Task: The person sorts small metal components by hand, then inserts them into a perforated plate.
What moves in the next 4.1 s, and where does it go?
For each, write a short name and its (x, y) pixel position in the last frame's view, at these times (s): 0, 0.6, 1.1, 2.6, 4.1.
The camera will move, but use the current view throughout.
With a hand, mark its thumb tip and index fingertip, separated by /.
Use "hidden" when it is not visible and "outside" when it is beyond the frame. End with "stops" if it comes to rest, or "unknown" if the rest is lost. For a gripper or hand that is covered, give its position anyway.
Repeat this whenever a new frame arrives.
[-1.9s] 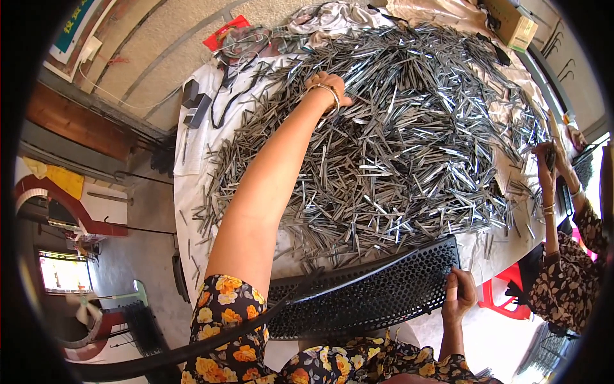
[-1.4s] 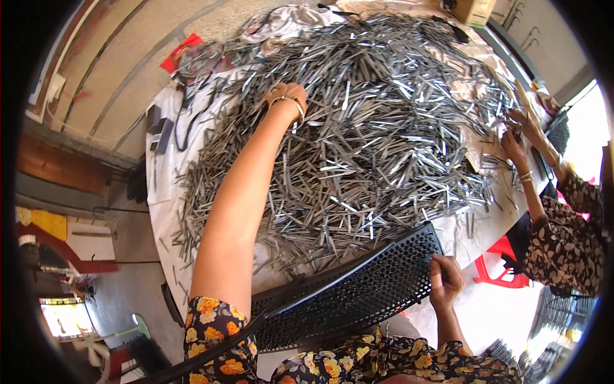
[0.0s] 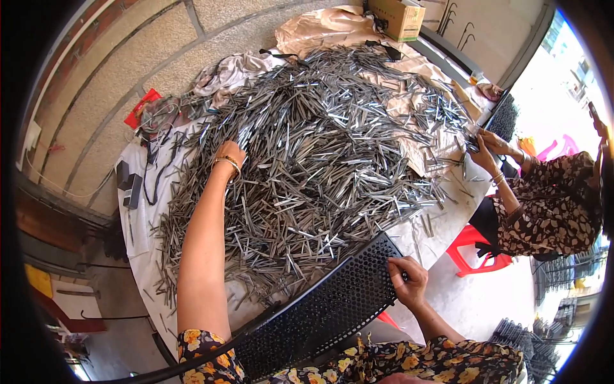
bundle of thin metal strips: (233, 144) (212, 196) (252, 204) (238, 164) (349, 366)
left hand: (241, 152)/(234, 158) (213, 177)/(217, 183) (259, 185)/(268, 190) (258, 164)/(256, 161) (362, 366)/(367, 357)
right hand: (392, 265)/(391, 260) (389, 242)/(387, 229) (251, 151)/(249, 154) (262, 156)/(236, 159) (353, 350)/(348, 346)

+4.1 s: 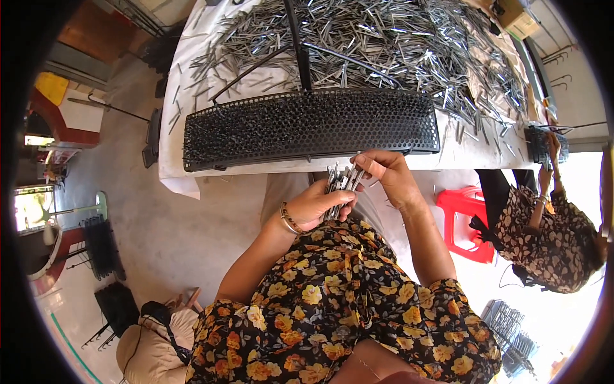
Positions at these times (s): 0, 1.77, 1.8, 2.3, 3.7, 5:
bundle of thin metal strips: (339, 187) (346, 168) (345, 168) (335, 170) (326, 169) (329, 168)
left hand: (353, 194)/(360, 193) (359, 175)/(362, 175) (359, 175)/(362, 175) (348, 172)/(352, 171) (342, 176)/(346, 169) (340, 173)/(346, 171)
right hand: (359, 159)/(352, 162) (385, 125)/(386, 116) (383, 130)/(384, 121) (372, 118)/(371, 112) (348, 130)/(348, 130) (333, 127)/(331, 117)

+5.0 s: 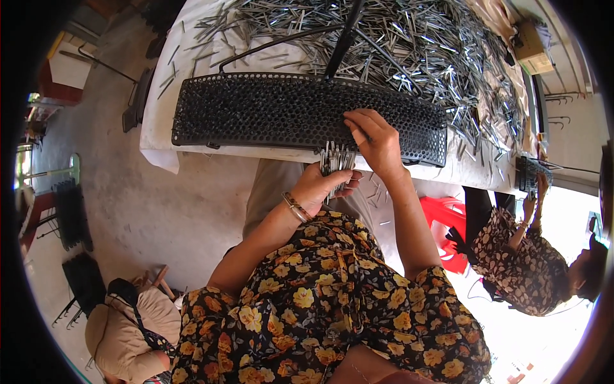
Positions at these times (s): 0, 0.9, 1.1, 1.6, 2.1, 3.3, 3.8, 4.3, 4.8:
right hand: (352, 122)/(352, 112) (359, 121)/(355, 108) (359, 123)/(357, 108) (378, 125)/(381, 116) (362, 121)/(364, 113) (385, 114)/(384, 107) (386, 115)/(386, 107) (382, 118)/(379, 112) (375, 127)/(374, 118)

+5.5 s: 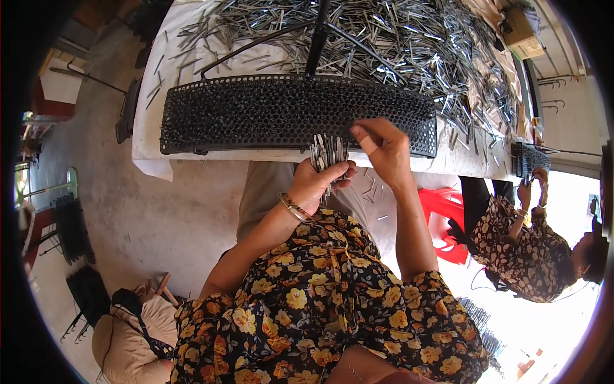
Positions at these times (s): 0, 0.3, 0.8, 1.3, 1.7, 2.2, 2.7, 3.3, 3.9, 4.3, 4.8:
single thin metal strip: hidden (353, 161) (365, 113) hidden hidden hidden hidden hidden hidden hidden hidden
right hand: (358, 133)/(360, 124) (361, 142)/(358, 136) (373, 107)/(375, 98) (366, 120)/(368, 111) (365, 138)/(363, 136) (383, 104)/(382, 98) (385, 106)/(382, 101) (373, 114)/(374, 106) (375, 114)/(377, 107) (361, 135)/(366, 126) (379, 112)/(382, 101)

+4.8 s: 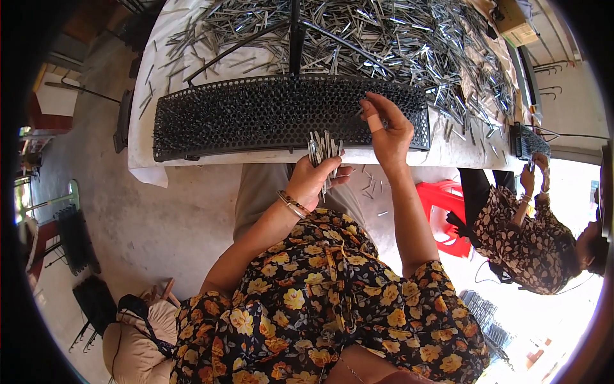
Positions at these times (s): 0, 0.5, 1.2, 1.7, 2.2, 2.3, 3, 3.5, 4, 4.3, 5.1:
single thin metal strip: hidden hidden hidden hidden hidden hidden (355, 129) (358, 114) hidden hidden hidden
left hand: (338, 157)/(342, 155) (337, 159)/(341, 157) (348, 156)/(354, 154) (344, 158)/(349, 156) (343, 156)/(348, 152) (343, 156)/(348, 152) (341, 153)/(345, 150) (343, 158)/(349, 157) (342, 159)/(348, 157) (342, 158)/(347, 155) (352, 152)/(359, 152)
right hand: (366, 107)/(369, 96) (353, 115)/(355, 106) (380, 102)/(383, 95) (367, 108)/(370, 101) (367, 112)/(369, 105) (368, 111)/(370, 105) (368, 118)/(367, 113) (367, 110)/(367, 104) (361, 117)/(362, 108) (361, 116)/(363, 106) (390, 102)/(391, 97)

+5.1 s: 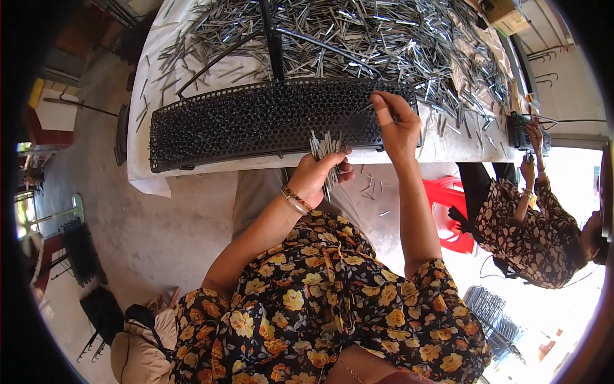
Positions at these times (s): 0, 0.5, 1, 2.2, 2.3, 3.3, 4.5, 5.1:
bundle of thin metal strips: (326, 155) (326, 155) (334, 155) (332, 158) (332, 158) (334, 159) (346, 154) (342, 156)
left hand: (341, 154)/(349, 153) (339, 158)/(346, 155) (349, 158)/(356, 156) (347, 157)/(355, 156) (347, 159)/(355, 158) (348, 163)/(356, 160) (360, 156)/(368, 156) (355, 157)/(364, 158)
right hand: (376, 100)/(377, 95) (357, 118)/(361, 112) (383, 100)/(384, 96) (370, 107)/(368, 100) (363, 111)/(362, 103) (361, 118)/(361, 107) (393, 106)/(393, 101) (375, 103)/(375, 93)

